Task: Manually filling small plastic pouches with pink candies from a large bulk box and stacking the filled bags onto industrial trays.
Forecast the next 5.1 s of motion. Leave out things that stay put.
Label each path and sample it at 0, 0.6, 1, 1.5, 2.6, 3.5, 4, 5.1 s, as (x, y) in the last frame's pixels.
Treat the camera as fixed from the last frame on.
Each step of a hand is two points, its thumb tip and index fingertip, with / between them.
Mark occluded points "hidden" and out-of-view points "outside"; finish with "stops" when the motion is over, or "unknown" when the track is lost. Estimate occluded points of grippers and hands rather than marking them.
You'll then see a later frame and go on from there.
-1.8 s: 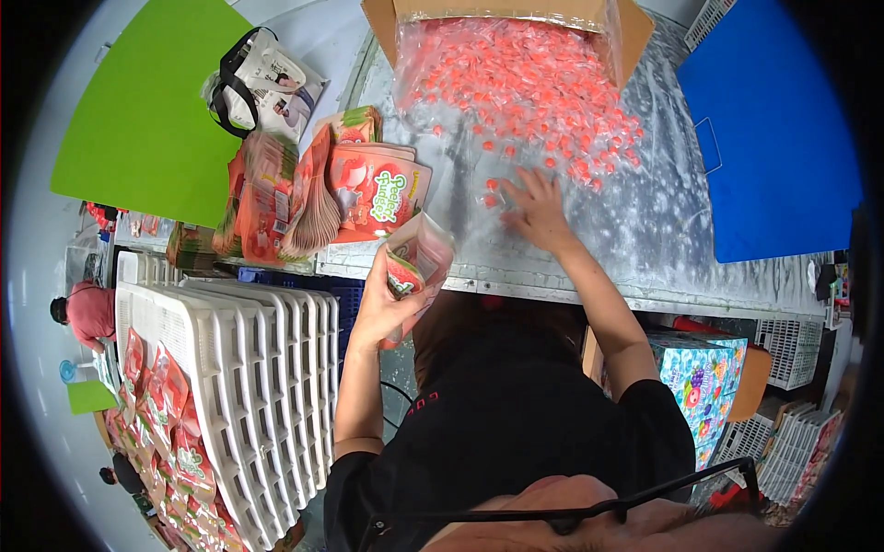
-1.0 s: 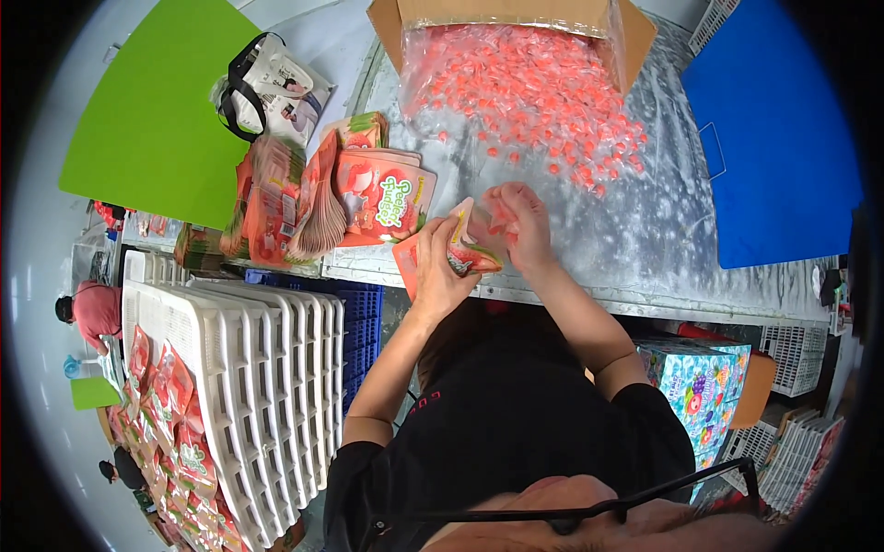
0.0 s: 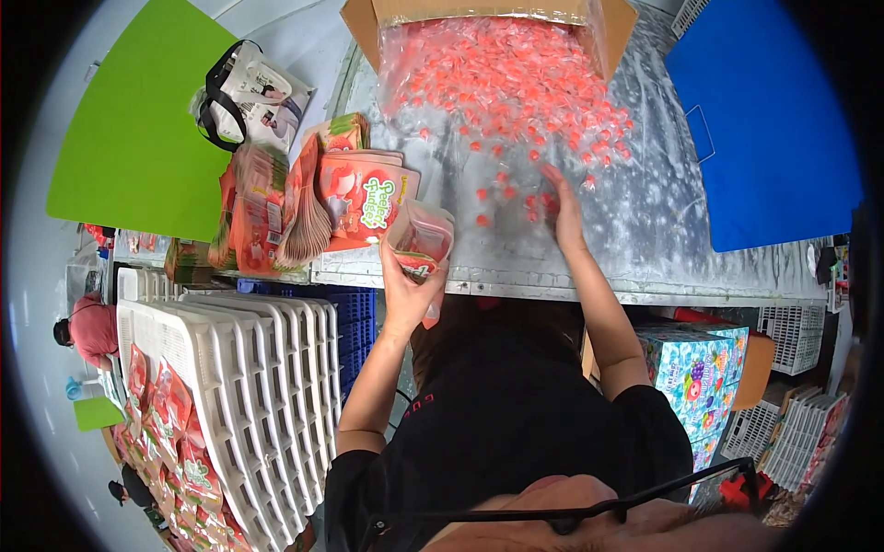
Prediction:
red printed candy pouch: (420, 248) (415, 250) (411, 250) (409, 250) (448, 249) (395, 247) (408, 251) (408, 253)
handful of pink wrapped candies: (511, 203) (511, 203) (511, 203) (511, 203) (489, 220) hidden hidden hidden
left hand: (442, 264)/(404, 227) (439, 267)/(398, 230) (436, 266)/(396, 229) (435, 268)/(395, 231) (470, 272)/(439, 221) (421, 263)/(382, 232) (432, 266)/(396, 232) (433, 265)/(398, 230)
right hand: (553, 182)/(540, 171) (551, 208)/(549, 191) (549, 188)/(542, 168) (543, 182)/(533, 171) (498, 186)/(486, 186) (468, 165)/(472, 139) (538, 171)/(526, 156) (515, 202)/(515, 184)

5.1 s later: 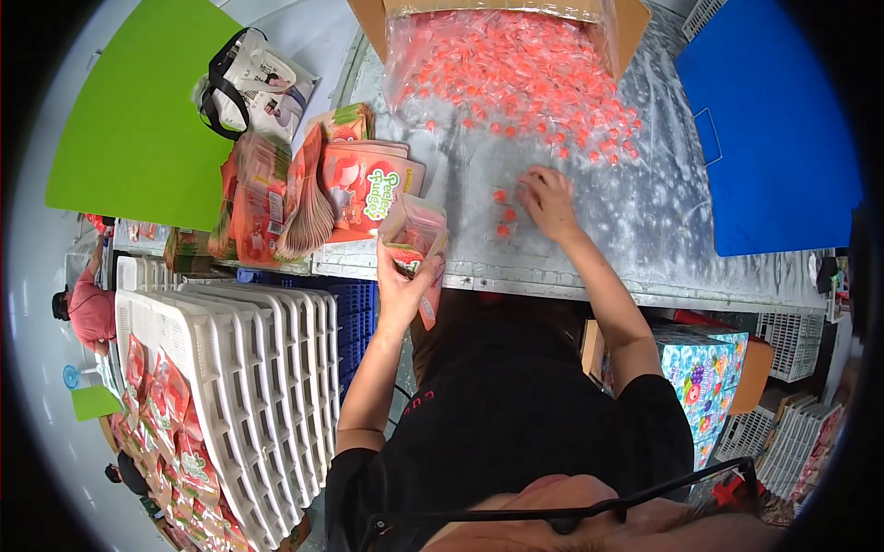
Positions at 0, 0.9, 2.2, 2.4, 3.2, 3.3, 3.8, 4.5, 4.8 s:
red printed candy pouch: (413, 246) (465, 222) (459, 246) (440, 241) (464, 247) (463, 249) (463, 231) (432, 247) (443, 241)
handful of pink wrapped candies: (511, 208) (508, 189) hidden hidden hidden hidden hidden hidden hidden
left hand: (438, 259)/(403, 222) (488, 240)/(436, 190) (455, 234)/(471, 226) (417, 218)/(435, 209) (410, 211)/(425, 204) (410, 212)/(421, 203) (407, 204)/(420, 201) (392, 219)/(402, 209) (403, 219)/(403, 197)
right hand: (522, 198)/(522, 179) (490, 168)/(482, 155) (493, 252)/(486, 242) (472, 236)/(448, 207) (480, 211)/(474, 201) (479, 207)/(471, 195) (484, 182)/(475, 187) (455, 183)/(448, 179) (456, 174)/(448, 167)

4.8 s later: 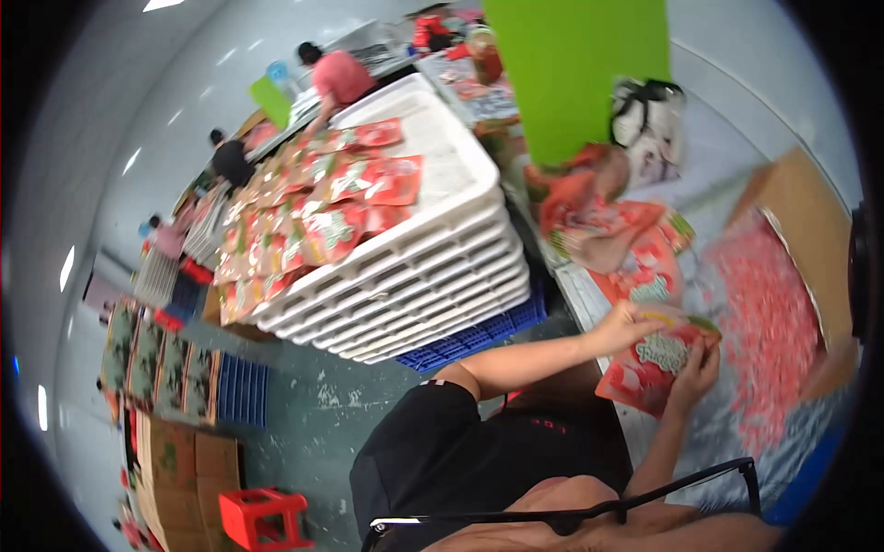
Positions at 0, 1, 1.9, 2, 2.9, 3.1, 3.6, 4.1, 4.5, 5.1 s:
red printed candy pouch: (655, 362) (624, 272) (371, 153) (364, 152) hidden hidden hidden hidden hidden hidden
red printed candy pouch: (646, 276) (646, 276) (646, 276) (646, 276) (641, 272) (646, 274) (636, 273) (637, 267) (639, 288) (629, 346)
left hand: (665, 325)/(677, 315) (607, 224)/(615, 214) (410, 142)/(398, 124) (407, 147)/(397, 135) (646, 330)/(647, 303) (644, 325)/(646, 303) (643, 303)/(640, 285) (647, 302)/(645, 295) (661, 312)/(662, 320) (663, 371)/(665, 365)
right hand: (700, 339)/(699, 330) (669, 267)/(664, 267) (663, 333)/(659, 341) (661, 343)/(658, 350) (658, 379)/(655, 380) (663, 381)/(659, 382) (647, 363)/(643, 364) (647, 364)/(649, 360) (647, 359)/(665, 343) (619, 373)/(620, 366)

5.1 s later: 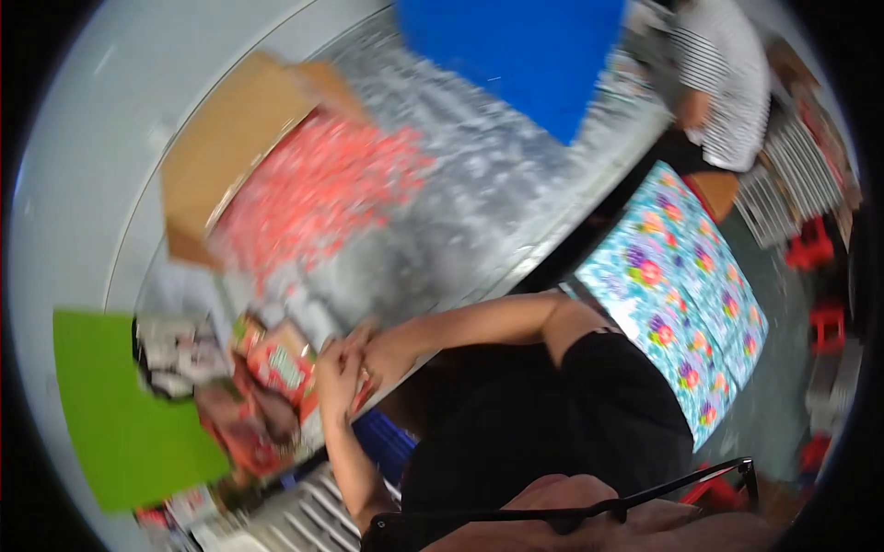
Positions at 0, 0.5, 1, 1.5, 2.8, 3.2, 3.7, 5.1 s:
red printed candy pouch: (352, 379) (341, 382) (350, 398) (364, 407) (352, 405) (351, 398) (356, 371) (323, 399)
handful of pink wrapped candies: hidden hidden hidden (373, 292) (389, 308) (393, 314) (362, 319) hidden
left hand: (357, 351)/(354, 345) (360, 393)/(359, 327) (360, 399)/(332, 361) (373, 412)/(343, 376) (360, 409)/(334, 380) (363, 402)/(327, 365) (382, 373)/(337, 341) (341, 391)/(286, 389)
right hand: (374, 395)/(370, 389) (362, 387)/(377, 374) (343, 266)/(333, 248) (391, 276)/(377, 257) (377, 296)/(362, 281) (389, 337)/(374, 322) (340, 316)/(333, 312) (331, 310)/(321, 285)

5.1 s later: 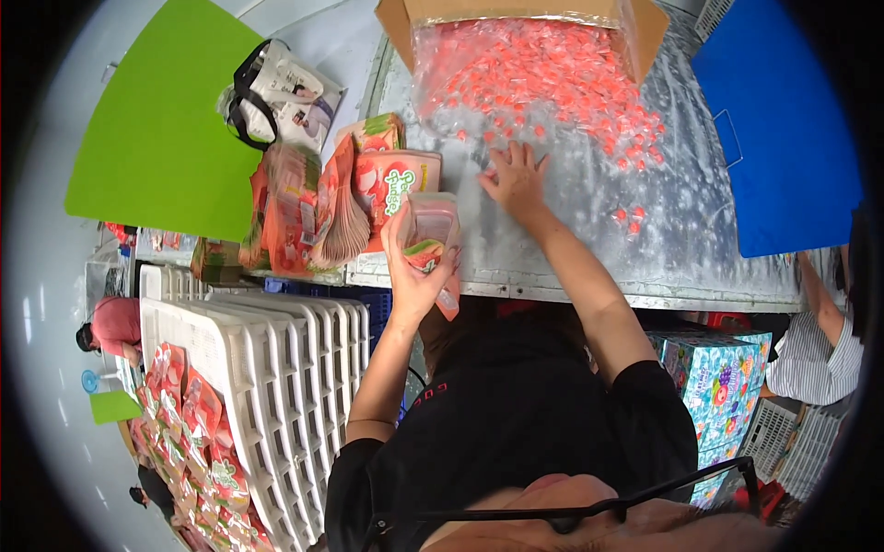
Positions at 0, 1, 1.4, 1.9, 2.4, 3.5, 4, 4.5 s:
red printed candy pouch: (430, 246) (404, 234) (416, 214) (456, 197) (532, 189) (460, 222) (458, 226) (501, 218)
handful of pink wrapped candies: hidden hidden hidden hidden hidden (592, 216) (592, 216) (594, 234)
left hand: (452, 254)/(407, 206) (460, 220)/(420, 174) (455, 211)/(408, 170) (478, 212)/(442, 156) (590, 237)/(570, 172) (483, 241)/(438, 189) (480, 244)/(438, 192) (504, 240)/(484, 181)
right hand: (483, 178)/(495, 151) (450, 137)/(445, 136) (430, 143)/(426, 137) (475, 158)/(461, 142) (525, 226)/(530, 206) (640, 202)/(629, 184) (605, 226)/(615, 199) (574, 235)/(577, 224)

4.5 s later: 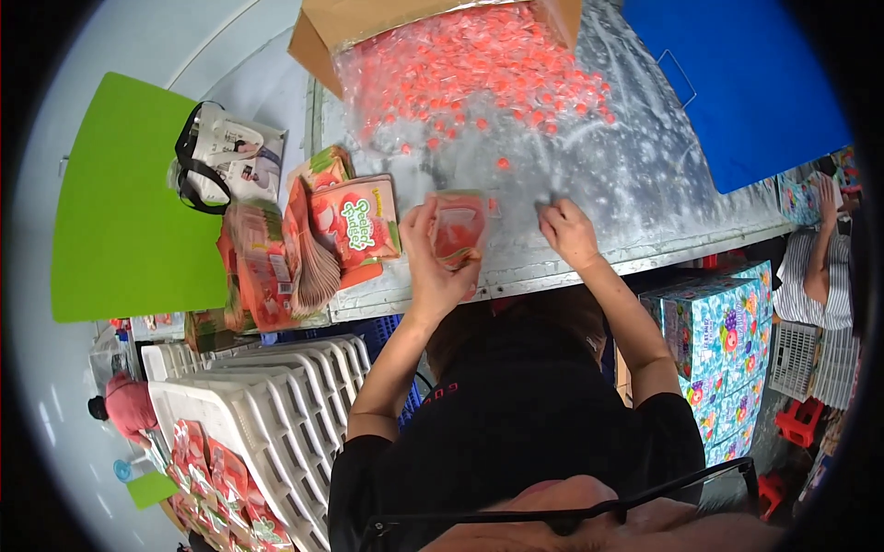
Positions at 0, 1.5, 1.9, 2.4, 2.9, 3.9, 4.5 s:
red printed candy pouch: (457, 232) hidden (579, 249) (528, 222) (541, 219) stops
black cable: hidden hidden hidden (408, 453) (401, 535) hidden hidden
left hand: (467, 251)/(428, 201) (644, 327)/(673, 307) (471, 345)/(493, 322) (406, 415)/(391, 415) (389, 503)/(398, 470) (484, 507)/(496, 502) (483, 477)/(476, 485)
right hand: (541, 222)/(540, 210) (567, 267)/(586, 246) (586, 249)/(582, 247) (582, 201)/(581, 201) (598, 175)/(609, 157) (565, 180)/(549, 162) (574, 222)/(558, 198)

